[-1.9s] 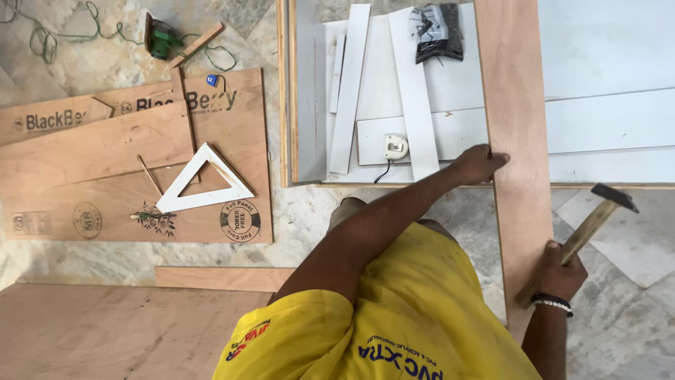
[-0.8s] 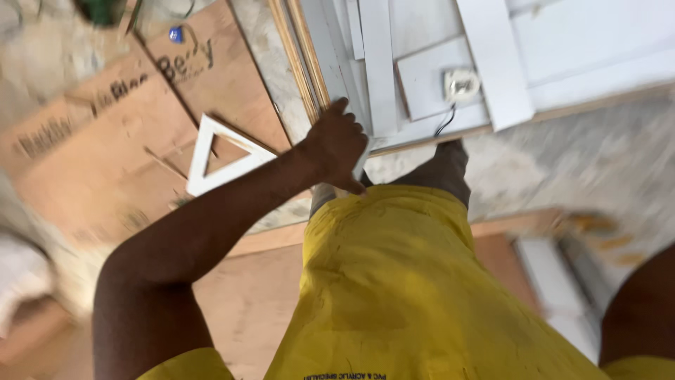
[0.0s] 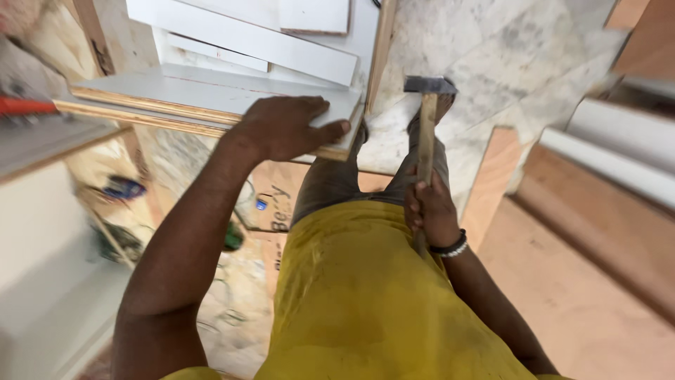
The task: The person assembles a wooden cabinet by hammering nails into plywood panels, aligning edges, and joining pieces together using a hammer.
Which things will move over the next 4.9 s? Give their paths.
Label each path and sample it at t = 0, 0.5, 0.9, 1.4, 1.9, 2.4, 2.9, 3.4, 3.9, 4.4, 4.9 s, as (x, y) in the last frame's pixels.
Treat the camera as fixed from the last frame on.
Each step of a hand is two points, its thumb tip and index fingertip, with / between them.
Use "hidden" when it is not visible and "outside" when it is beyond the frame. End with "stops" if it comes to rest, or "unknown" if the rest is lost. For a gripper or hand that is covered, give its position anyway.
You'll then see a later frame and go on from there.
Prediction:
hammer with wooden handle: (427, 148) (383, 178) (367, 165) (372, 152) (377, 154) (481, 189) (441, 112) (413, 140) (436, 125) (453, 109) (425, 197)
left hand: (347, 132)/(322, 105) (342, 133)/(326, 125) (337, 124)/(316, 125) (337, 131)/(319, 116) (339, 131)/(322, 111) (310, 161)/(302, 112) (288, 135)/(302, 104) (303, 151)/(305, 102) (301, 155)/(303, 109) (320, 171)/(308, 103) outside
right hand: (420, 181)/(409, 174) (379, 201)/(368, 195) (361, 186)/(355, 184) (370, 171)/(364, 169) (370, 175)/(366, 174) (461, 197)/(457, 196) (425, 139)/(421, 139) (403, 168)/(400, 169) (432, 156)/(434, 159) (432, 150)/(434, 151) (393, 208)/(392, 206)

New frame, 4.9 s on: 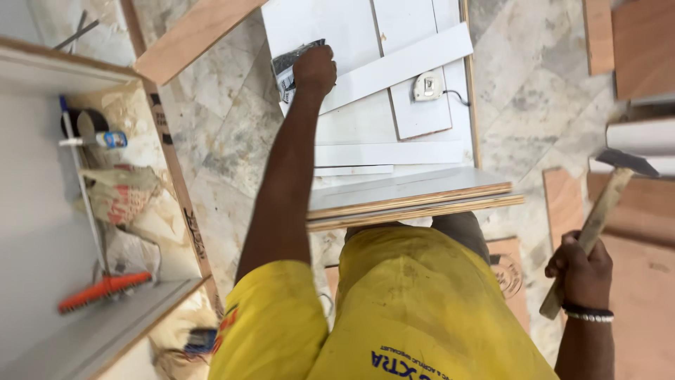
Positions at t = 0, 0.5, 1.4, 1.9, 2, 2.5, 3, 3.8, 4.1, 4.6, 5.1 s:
hammer with wooden handle: (595, 222) (505, 312) (389, 345) (361, 308) (361, 306) (365, 296) (371, 272) (392, 270) (416, 274) (407, 245) (401, 301)
small metal nail: hidden hidden hidden hidden (442, 218) (466, 210) (484, 203) (463, 206) (458, 195) (458, 194) hidden
left hand: (338, 63)/(333, 57) (329, 62)/(322, 59) (329, 58)/(315, 53) (420, 143)/(430, 138) (442, 214)/(446, 211) (456, 193)/(460, 191) (446, 199)/(454, 194) (470, 203)/(464, 201) (466, 190)/(470, 187) (464, 186)/(470, 183) (469, 198)/(478, 196)
right hand: (566, 242)/(563, 241) (482, 319)/(479, 319) (372, 350)/(367, 350) (341, 309)/(339, 306) (341, 302)/(338, 299) (349, 290)/(347, 288) (356, 268)/(354, 265) (372, 266)/(379, 261) (396, 268)/(406, 260) (388, 246)/(397, 237) (385, 296)/(390, 289)

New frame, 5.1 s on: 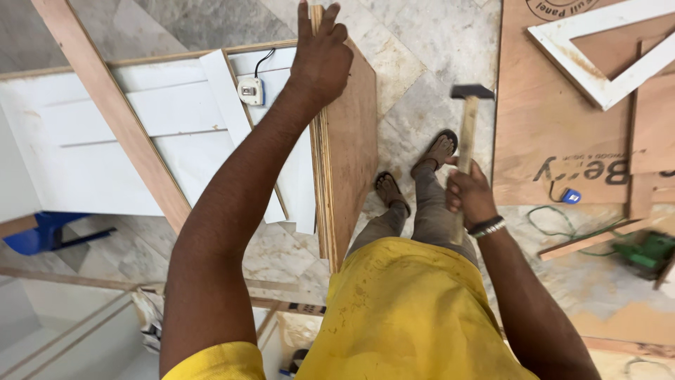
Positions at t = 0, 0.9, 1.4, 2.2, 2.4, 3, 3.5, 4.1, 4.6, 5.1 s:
hammer with wooden handle: (465, 153) outside outside outside outside outside outside (502, 30) (526, 94) (399, 152)
left hand: (340, 67)/(340, 56) (345, 109)/(311, 98) (345, 112)/(315, 98) (321, 116)/(312, 109) (323, 116)/(314, 112) (323, 114)/(311, 108) (360, 119)/(330, 111) (354, 108)/(324, 109) (355, 113)/(330, 104) (352, 116)/(337, 103)
right hand: (451, 172)/(447, 163) (517, 25)/(505, 19) outside outside outside outside outside (508, 48)/(495, 46) (528, 124)/(518, 119) (392, 194)/(389, 198)

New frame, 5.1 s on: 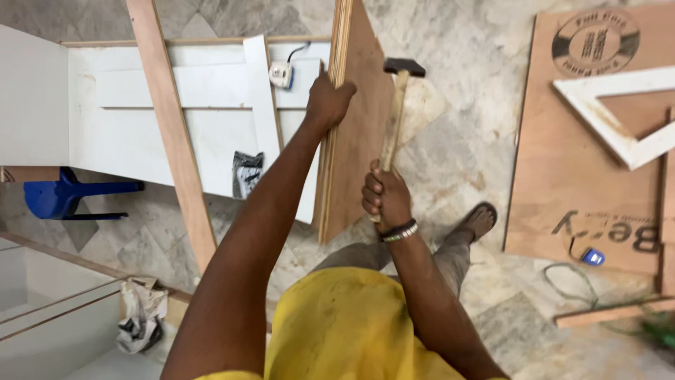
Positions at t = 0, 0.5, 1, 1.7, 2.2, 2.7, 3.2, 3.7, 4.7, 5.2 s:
hammer with wooden handle: (391, 132) (383, 122) (484, 181) (485, 166) (416, 230) (405, 231) (379, 222) (381, 188) (375, 161) (400, 168)
small metal nail: hidden hidden hidden hidden hidden hidden (239, 151) (274, 133) (346, 98) (347, 98)
left hand: (352, 88)/(342, 80) (352, 85)/(338, 84) (358, 83)/(337, 80) (258, 180)/(258, 177) (259, 179)/(254, 172) (235, 173)/(237, 174) (243, 154)/(249, 145) (364, 91)/(362, 89) (341, 91)/(336, 82) (368, 89)/(369, 69)
right hand: (380, 173)/(376, 175) (375, 164)/(369, 166) (458, 210)/(454, 207) (468, 205)/(463, 201) (405, 245)/(398, 248) (384, 263)/(379, 264) (358, 258)/(357, 252) (353, 222)/(352, 214) (355, 200)/(348, 193) (379, 203)/(372, 197)

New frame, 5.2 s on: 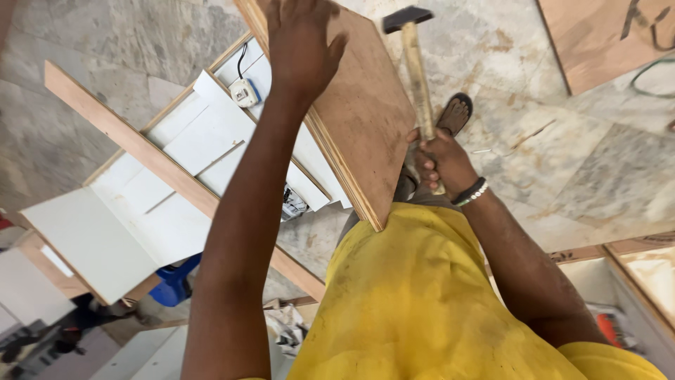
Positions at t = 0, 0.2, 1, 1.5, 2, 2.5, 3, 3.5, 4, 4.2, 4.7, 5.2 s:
hammer with wooden handle: (421, 95) (447, 93) (470, 117) outside outside outside outside outside outside outside outside outside
left hand: (339, 41)/(326, 19) (259, 68)/(240, 44) (321, 67)/(324, 49) (294, 88)/(292, 70) (313, 52)/(294, 79) (313, 50)/(300, 80) (304, 45)/(278, 67) (299, 46)/(282, 74) (301, 51)/(282, 74) (306, 53)/(285, 74) (316, 62)/(293, 73) (303, 35)/(290, 69)
right hand: (422, 143)/(411, 142) (447, 139)/(434, 137) (479, 163)/(466, 164) (518, 22)/(508, 43) outside outside outside outside outside outside outside outside

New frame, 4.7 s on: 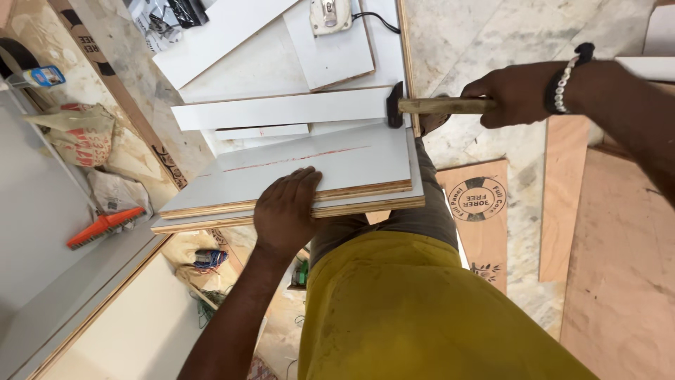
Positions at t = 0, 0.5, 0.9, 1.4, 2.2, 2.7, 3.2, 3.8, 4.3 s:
hammer with wooden handle: (448, 106) (530, 138) (403, 276) (300, 259) (298, 223) (304, 208) (308, 290) (307, 210) (324, 275)
left hand: (320, 197)/(315, 174) (339, 215)/(318, 176) (331, 221)/(323, 177) (339, 214)/(356, 154) (339, 206)/(357, 153) (334, 206)/(346, 171) (338, 205)/(357, 158) (348, 208)/(373, 166) (348, 214)/(379, 157)
right hand: (487, 124)/(471, 101) (516, 172)/(515, 148) (388, 281)/(395, 272) (287, 265)/(284, 254) (276, 235)/(280, 221) (289, 240)/(286, 230) (303, 282)/(307, 275) (299, 247)/(297, 237) (313, 265)/(310, 254)

